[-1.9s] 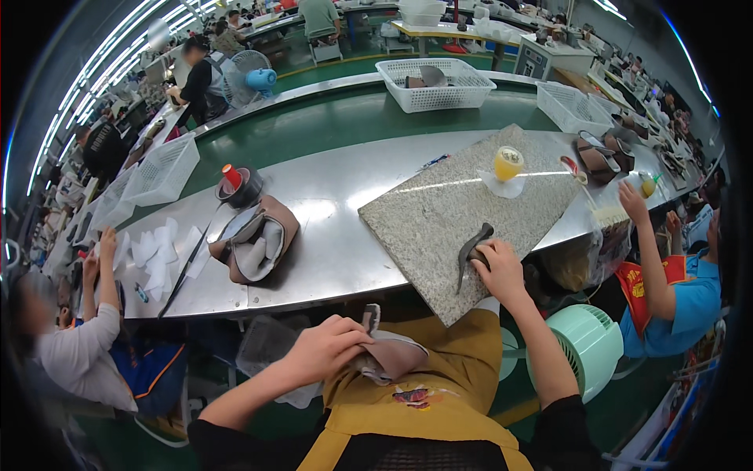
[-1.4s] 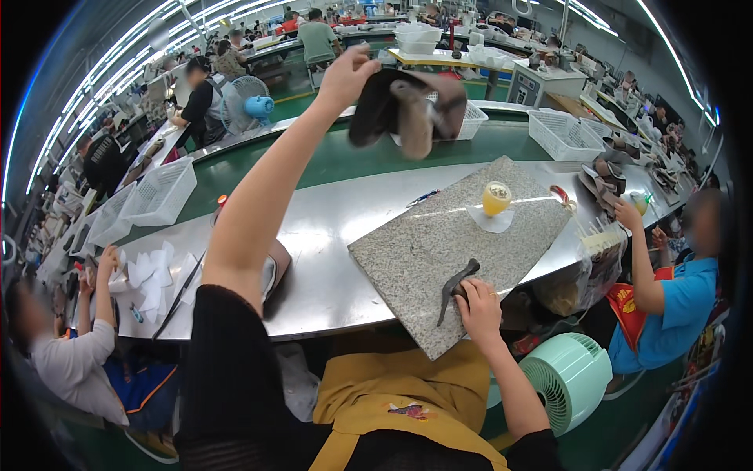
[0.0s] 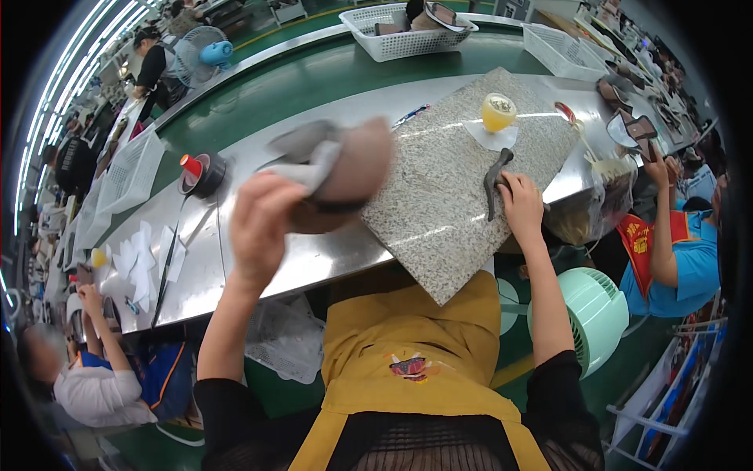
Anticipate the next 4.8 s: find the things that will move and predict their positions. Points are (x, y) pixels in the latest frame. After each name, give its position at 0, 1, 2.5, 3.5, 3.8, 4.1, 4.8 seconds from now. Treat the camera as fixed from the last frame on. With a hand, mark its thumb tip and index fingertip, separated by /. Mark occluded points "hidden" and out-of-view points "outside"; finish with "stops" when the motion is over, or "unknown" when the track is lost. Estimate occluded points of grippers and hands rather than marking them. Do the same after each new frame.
dark metal hammer: (498, 179) (459, 158) stops
brown fleece-lined boot upper: (329, 174) (410, 220) (427, 226) (409, 227) stops
yellow glue bottle: (498, 113) (490, 108) (449, 163) (466, 181) (421, 160) (447, 170) (438, 173)
left hand: (289, 197)/(297, 189) (458, 141)/(469, 140) (427, 226)/(431, 202) (410, 228)/(408, 202) (415, 232)/(412, 205) stops
right hand: (501, 188)/(504, 174) (475, 118)/(489, 86) (448, 178)/(458, 140) (485, 201)/(495, 153) (427, 177)/(427, 137) (454, 185)/(454, 146) (444, 191)/(443, 153)

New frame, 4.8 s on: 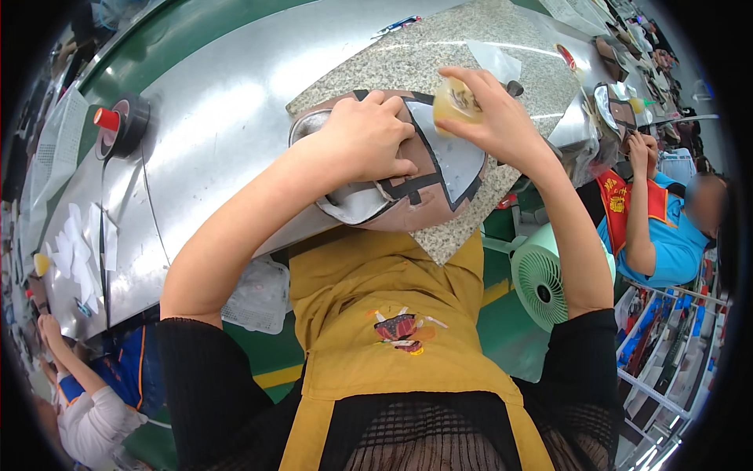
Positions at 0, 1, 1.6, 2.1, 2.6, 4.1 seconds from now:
brown fleece-lined boot upper: (392, 165) (391, 164) (388, 163) (387, 163) (379, 161) (384, 141)
yellow glue bottle: (458, 104) (454, 96) (497, 146) (518, 109) (505, 49) (519, 54)
left hand: (409, 169)/(399, 135) (407, 169)/(402, 131) (405, 168)/(399, 129) (402, 171)/(398, 133) (400, 172)/(395, 135) (346, 147)/(352, 133)
right hand: (446, 123)/(446, 76) (443, 114)/(447, 65) (481, 157)/(486, 105) (507, 116)/(513, 70) (482, 54)/(503, 25) (554, 152)/(547, 135)

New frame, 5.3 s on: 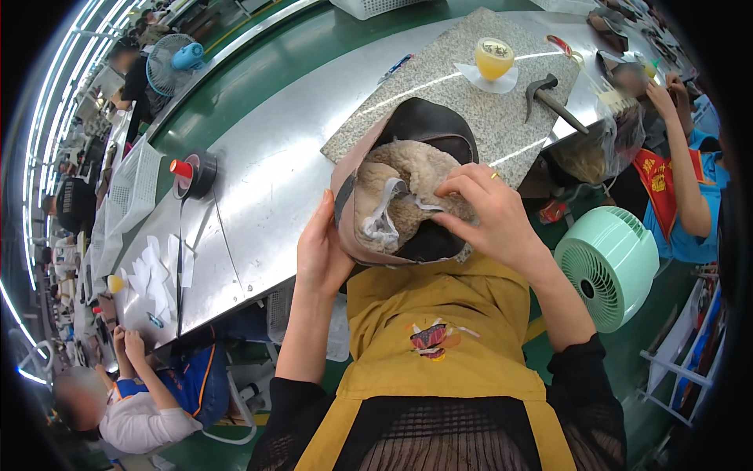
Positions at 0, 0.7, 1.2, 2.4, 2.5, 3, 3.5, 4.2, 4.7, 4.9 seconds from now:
brown fleece-lined boot upper: (402, 186) (460, 210) (464, 218) (457, 214) (460, 215) (461, 214) (461, 205) (466, 255) (479, 303) (474, 307)
left hand: (319, 195)/(350, 177) (373, 194)/(406, 188) (380, 187)/(413, 185) (356, 175)/(384, 161) (365, 177)/(393, 164) (369, 177)/(396, 168) (373, 185)/(404, 177) (399, 218)/(419, 221) (455, 298)/(448, 290) (448, 303)/(444, 294)
right hand: (441, 217)/(449, 195) (535, 157)/(529, 161) (506, 269)/(500, 252) (502, 264)/(491, 246) (508, 264)/(497, 239) (509, 259)/(504, 230) (494, 187)/(489, 158) (551, 222)/(539, 201) (506, 294)/(510, 285) (504, 303)/(507, 291)

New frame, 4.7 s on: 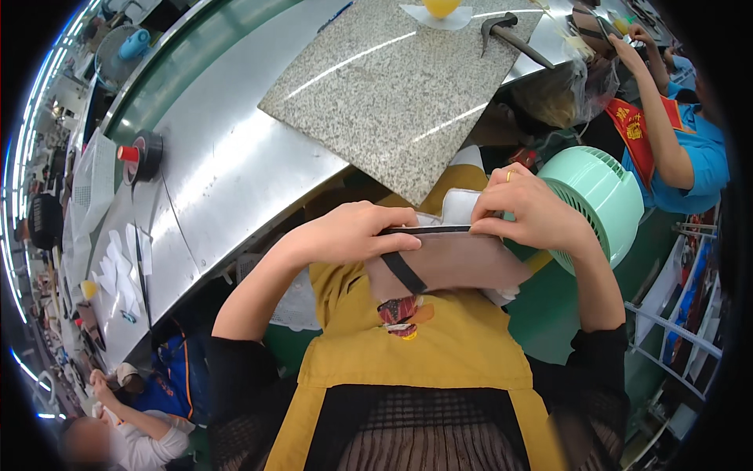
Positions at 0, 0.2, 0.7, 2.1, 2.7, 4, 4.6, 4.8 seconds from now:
brown fleece-lined boot upper: (445, 250) (440, 256) (436, 244) (444, 233) (434, 253) (433, 205) (437, 207) (439, 203)
left hand: (416, 245)/(408, 238) (410, 253)/(406, 243) (415, 255)/(416, 226) (437, 198)/(443, 213) (426, 235)/(428, 228) (427, 180)/(425, 172) (421, 188)/(434, 177) (421, 194)/(438, 180)
right hand: (475, 238)/(479, 228) (474, 249)/(477, 235) (448, 240)/(449, 224) (488, 243)/(483, 226) (451, 219)/(444, 213) (453, 174)/(455, 168) (464, 180)/(460, 168) (488, 146)/(478, 126)

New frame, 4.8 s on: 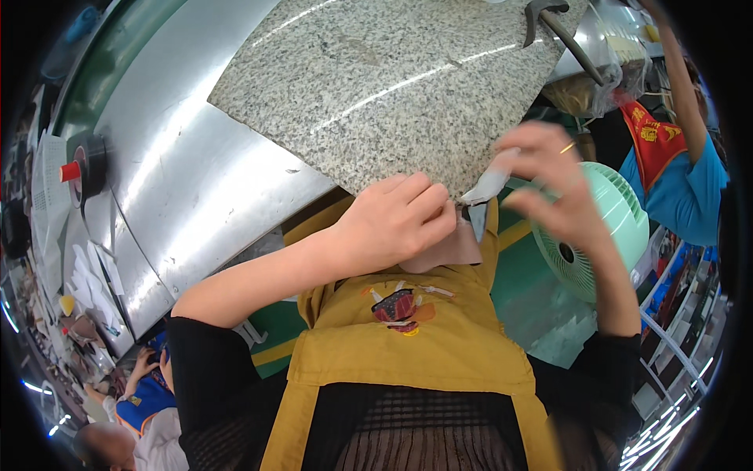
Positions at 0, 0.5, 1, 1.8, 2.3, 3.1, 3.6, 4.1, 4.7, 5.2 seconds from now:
dark metal hammer: (557, 27) (543, 15) (539, 212) (511, 235) (498, 248) (494, 245) (502, 247) (473, 255) (482, 248) (454, 261)
brown fleece-lined boot upper: (447, 238) (448, 241) (448, 241) (438, 240) (434, 242) (432, 239) (438, 238) (421, 245) (429, 242) (415, 244)
left hand: (425, 220)/(449, 209) (421, 226)/(450, 209) (418, 223)/(440, 208) (403, 223)/(427, 207) (404, 221)/(427, 207) (389, 216)/(409, 206) (388, 218)/(406, 211) (379, 218)/(396, 212) (380, 220)/(391, 216) (377, 218)/(385, 216)
right hand: (517, 177)/(512, 152) (543, 25)/(549, 10) (525, 220)/(516, 199) (494, 257)/(486, 210) (489, 260)/(478, 215) (477, 255)/(466, 215) (475, 256)/(461, 218) (466, 263)/(448, 219) (462, 261)/(442, 212) (446, 262)/(432, 223)

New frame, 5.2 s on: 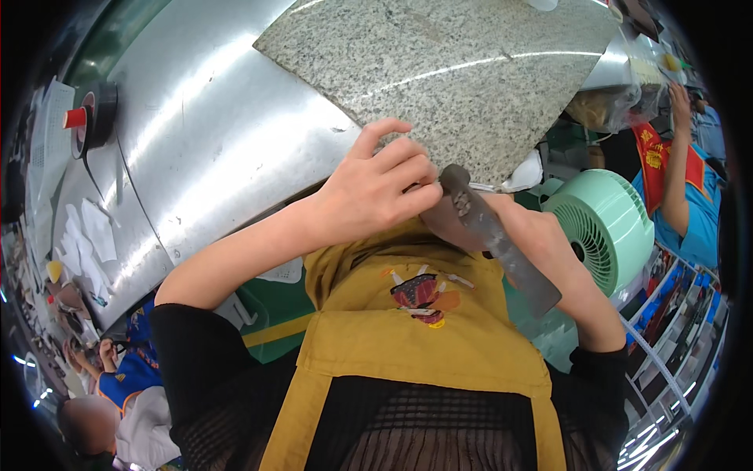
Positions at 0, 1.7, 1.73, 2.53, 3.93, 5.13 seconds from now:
dark metal hammer: (497, 238) (541, 232) (521, 236) (508, 239) (536, 237) (535, 212)
brown fleece-lined boot upper: (454, 220) (466, 222) (461, 224) (454, 226) (461, 227) (460, 254)
left hand: (416, 191)/(427, 189) (422, 198)/(443, 191) (422, 197)/(443, 191) (418, 196)/(434, 192) (426, 195)/(442, 193) (444, 236)/(452, 222)
right hand: (486, 240)/(477, 199) (517, 240)/(509, 205) (515, 238)/(505, 207) (501, 250)/(487, 203) (503, 256)/(502, 206) (490, 229)/(501, 209)

